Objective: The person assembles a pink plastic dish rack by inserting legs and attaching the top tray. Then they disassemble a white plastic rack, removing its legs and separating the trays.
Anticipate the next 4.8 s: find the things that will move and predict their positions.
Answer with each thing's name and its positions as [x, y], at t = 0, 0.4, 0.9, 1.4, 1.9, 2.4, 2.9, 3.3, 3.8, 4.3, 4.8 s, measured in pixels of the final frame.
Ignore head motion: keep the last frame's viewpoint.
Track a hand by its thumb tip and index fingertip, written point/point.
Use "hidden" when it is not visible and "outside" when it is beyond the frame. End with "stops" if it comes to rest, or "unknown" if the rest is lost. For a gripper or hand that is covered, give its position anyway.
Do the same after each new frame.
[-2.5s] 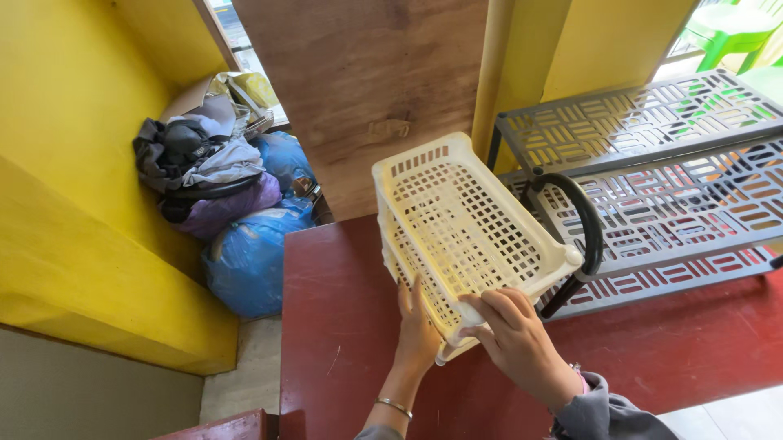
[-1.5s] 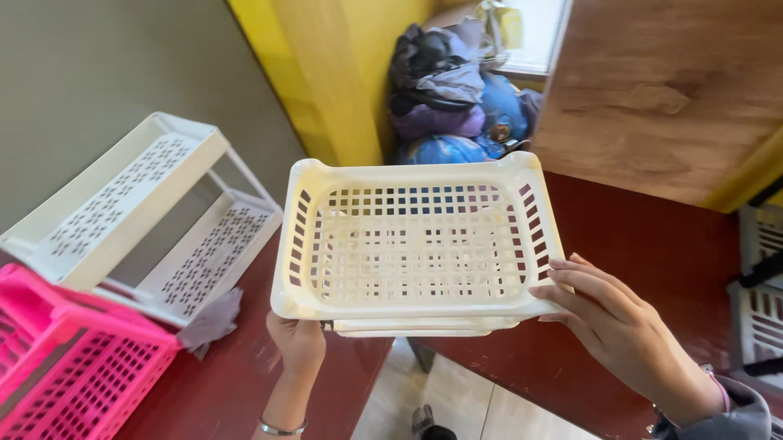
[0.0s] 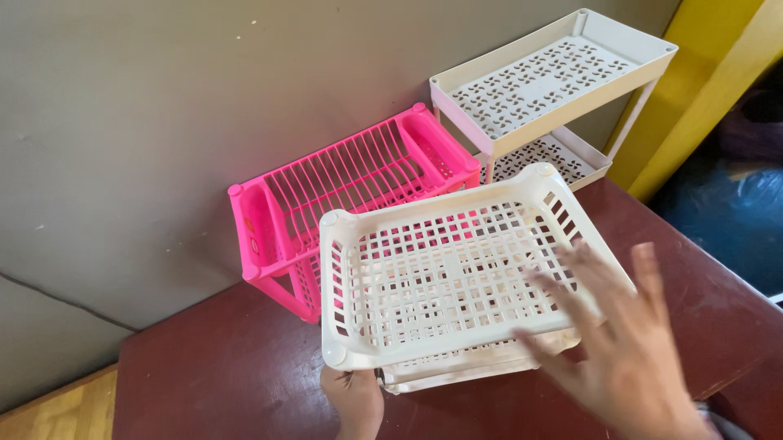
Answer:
cream three-tier plastic basket rack: [462, 279] [469, 278] [467, 272] [469, 269] [471, 274] [463, 272] [452, 280] [439, 276] [442, 265] [449, 266] [452, 270]
left hand: [364, 347]/[368, 340] [378, 358]/[383, 343] [380, 349]/[377, 337] [386, 371]/[394, 347] [398, 365]/[406, 346] [394, 361]/[322, 368] [544, 315]/[544, 274] [533, 284]/[526, 238] [529, 268]/[537, 226] [531, 269]/[535, 233] [543, 267]/[540, 230]
right hand: [526, 328]/[544, 271] [464, 340]/[420, 303] [465, 330]/[424, 293] [437, 335]/[395, 300] [445, 334]/[400, 297] [532, 301]/[609, 258] [566, 317]/[549, 291] [540, 293]/[529, 268] [529, 290]/[522, 289] [536, 292]/[528, 291] [540, 284]/[533, 283]

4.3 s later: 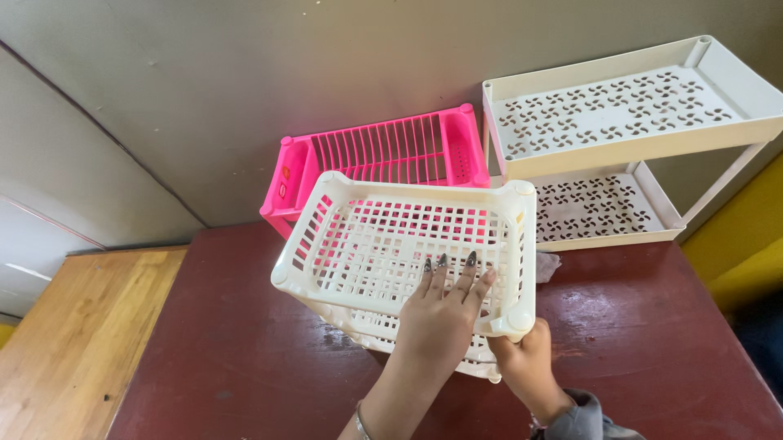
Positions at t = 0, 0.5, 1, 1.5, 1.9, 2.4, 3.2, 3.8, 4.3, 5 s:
cream three-tier plastic basket rack: [406, 269] [410, 273] [415, 273] [405, 273] [423, 276] [423, 273] [415, 290] [374, 304] stops
short cream plastic leg: hidden hidden hidden hidden hidden hidden [538, 359] [502, 349] [487, 343] [530, 343]
short cream plastic leg: hidden hidden hidden hidden hidden hidden [580, 260] [495, 231] [487, 229] [485, 224]
left hand: [468, 301]/[487, 268] [481, 303]/[492, 268] [483, 300]/[503, 270] [473, 299]/[487, 260] [478, 298]/[507, 264] [496, 298]/[508, 261] [350, 300]/[343, 288] [297, 340]/[292, 332] [311, 337]/[305, 325] [314, 338]/[309, 333]
right hand: [492, 327]/[485, 323] [504, 322]/[499, 318] [496, 334]/[488, 319] [505, 303]/[499, 309] [501, 343]/[493, 322] [525, 303]/[521, 313] [519, 365]/[581, 296] [501, 304]/[512, 324] [496, 316]/[502, 326] [536, 341]/[535, 335]

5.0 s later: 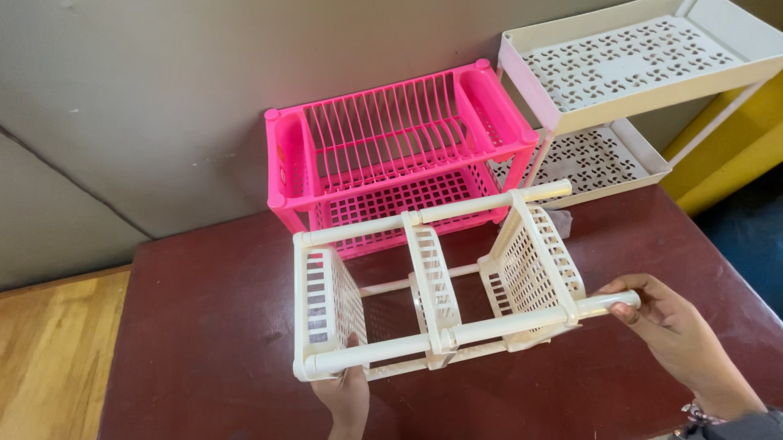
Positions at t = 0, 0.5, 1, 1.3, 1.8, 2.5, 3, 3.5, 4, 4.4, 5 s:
cream three-tier plastic basket rack: [431, 291] [435, 291] [440, 290] [442, 290] [443, 288] [437, 288] [430, 294] [431, 289] [433, 281] [454, 280] [463, 287]
short cream plastic leg: [608, 304] [614, 307] [616, 308] [616, 310] [625, 305] [615, 296] [605, 303] [607, 312] [601, 311] [608, 314] [617, 313]
short cream plastic leg: [546, 191] [551, 193] [553, 193] [554, 194] [555, 191] [545, 186] [545, 191] [559, 194] [555, 192] [565, 194] [571, 193]
left hand: [355, 341]/[348, 337] [358, 339]/[347, 334] [362, 340]/[349, 333] [363, 340]/[352, 335] [363, 339]/[351, 333] [383, 384]/[300, 366] [557, 325]/[540, 317] [545, 337]/[533, 320] [581, 322]/[533, 328] [585, 319]/[536, 329] [593, 323]/[535, 332]
right hand: [618, 302]/[608, 295] [629, 296]/[612, 299] [647, 299]/[622, 293] [639, 286]/[613, 295] [652, 300]/[626, 298] [626, 295]/[605, 289] [633, 294]/[609, 289] [630, 295]/[603, 292] [613, 320]/[601, 298] [614, 324]/[611, 296] [617, 333]/[617, 293]

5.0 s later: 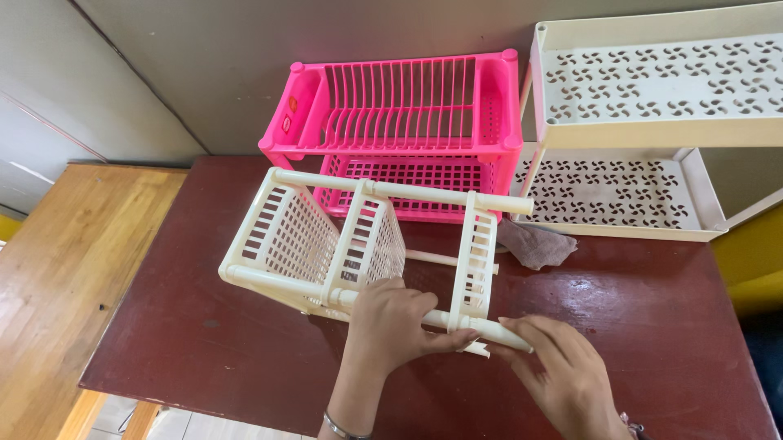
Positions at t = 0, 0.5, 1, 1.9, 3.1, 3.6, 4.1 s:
cream three-tier plastic basket rack: [365, 259] [363, 258] [359, 250] [370, 250] [391, 253] [395, 259] [401, 255]
short cream plastic leg: [502, 335] [530, 326] [562, 323] [572, 322] hidden [583, 323] [583, 323]
short cream plastic leg: [504, 204] [500, 206] [500, 202] [507, 193] [524, 196] [500, 201] [512, 203]
short cream plastic leg: [478, 350] [472, 355] [466, 350] [488, 336] [514, 340] stops
left hand: [473, 335]/[417, 322] [468, 333]/[413, 324] [469, 335]/[408, 320] [501, 247]/[456, 201] [510, 249]/[465, 214] [512, 249]/[465, 214] [493, 240]/[472, 211]
right hand: [497, 354]/[510, 317] [533, 343]/[533, 315] [556, 330]/[566, 313] [564, 323]/[576, 313] [556, 268]/[566, 236] [515, 187]/[519, 201] [515, 208]/[525, 203]

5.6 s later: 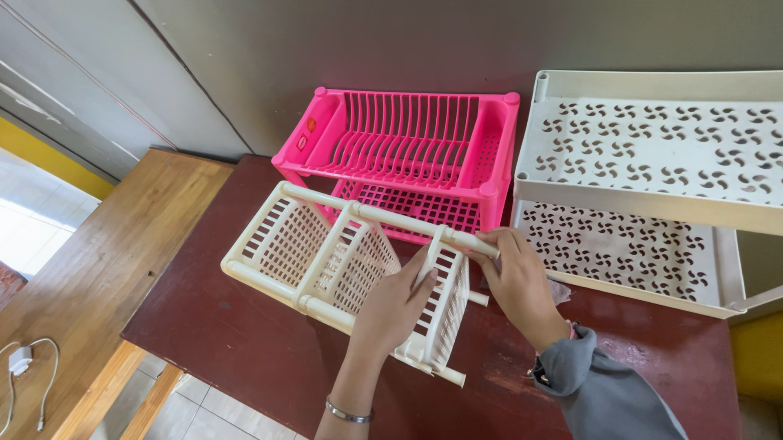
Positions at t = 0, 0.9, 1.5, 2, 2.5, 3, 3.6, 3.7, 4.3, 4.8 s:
cream three-tier plastic basket rack: [349, 275] [351, 271] [351, 272] [347, 272] [346, 282] [332, 296] [314, 299] [312, 306] [323, 324] [327, 328]
short cream plastic leg: [472, 243] [542, 272] [558, 338] stops
short cream plastic leg: [450, 375] [451, 378] [457, 376] [453, 375] [461, 388] [443, 401] [433, 359] [430, 359] [443, 374] [448, 375]
short cream plastic leg: [478, 298] [480, 300] [483, 298] [480, 298] [491, 302] [487, 306] [440, 286] [434, 293] [421, 342] [438, 355]
left hand: [435, 272]/[427, 244] [435, 272]/[432, 240] [434, 272]/[429, 239] [455, 318]/[435, 275] [410, 330]/[409, 302] [345, 348]/[340, 311] [256, 398]/[237, 349] [247, 401]/[190, 368] [368, 371]/[341, 349] [401, 363]/[375, 375]
right hand: [477, 256]/[488, 241] [534, 283]/[548, 269] [551, 342]/[559, 330] [534, 330]/[557, 326] [555, 309]/[569, 302] [438, 390]/[431, 402] [424, 362]/[431, 367] [420, 363]/[425, 364] [440, 362]/[436, 373] [447, 375]/[450, 361]

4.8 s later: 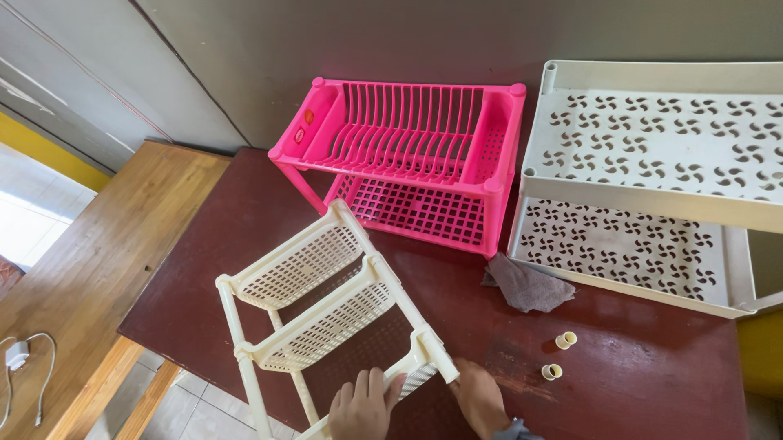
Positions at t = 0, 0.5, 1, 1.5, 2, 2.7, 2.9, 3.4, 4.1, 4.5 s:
cream three-tier plastic basket rack: [325, 332] [322, 331] [316, 332] [319, 324] [308, 323] [312, 327] [313, 328] [329, 330] stops
short cream plastic leg: [451, 379] [455, 379] [449, 372] [449, 363] [447, 357] [481, 349] [492, 347] [524, 340] stops
short cream plastic leg: [440, 359] [432, 356] [424, 349] [421, 335] [412, 331] [424, 340] [427, 341] [453, 351] [450, 349] [444, 341]
left hand: [401, 371]/[375, 383] [386, 367]/[364, 382] [376, 363]/[358, 372] [367, 348]/[351, 360] [359, 346]/[344, 360] [378, 354]/[364, 366] [384, 358]/[369, 364] [426, 360]/[404, 373] stops
right hand: [451, 378]/[454, 364] [449, 380]/[456, 368] [443, 373]/[443, 387] [445, 372]/[454, 372] [452, 368]/[455, 351] [511, 345]/[520, 320] [496, 335]/[488, 311] [452, 319]/[444, 372] [452, 330]/[444, 365] [440, 353]/[455, 345]

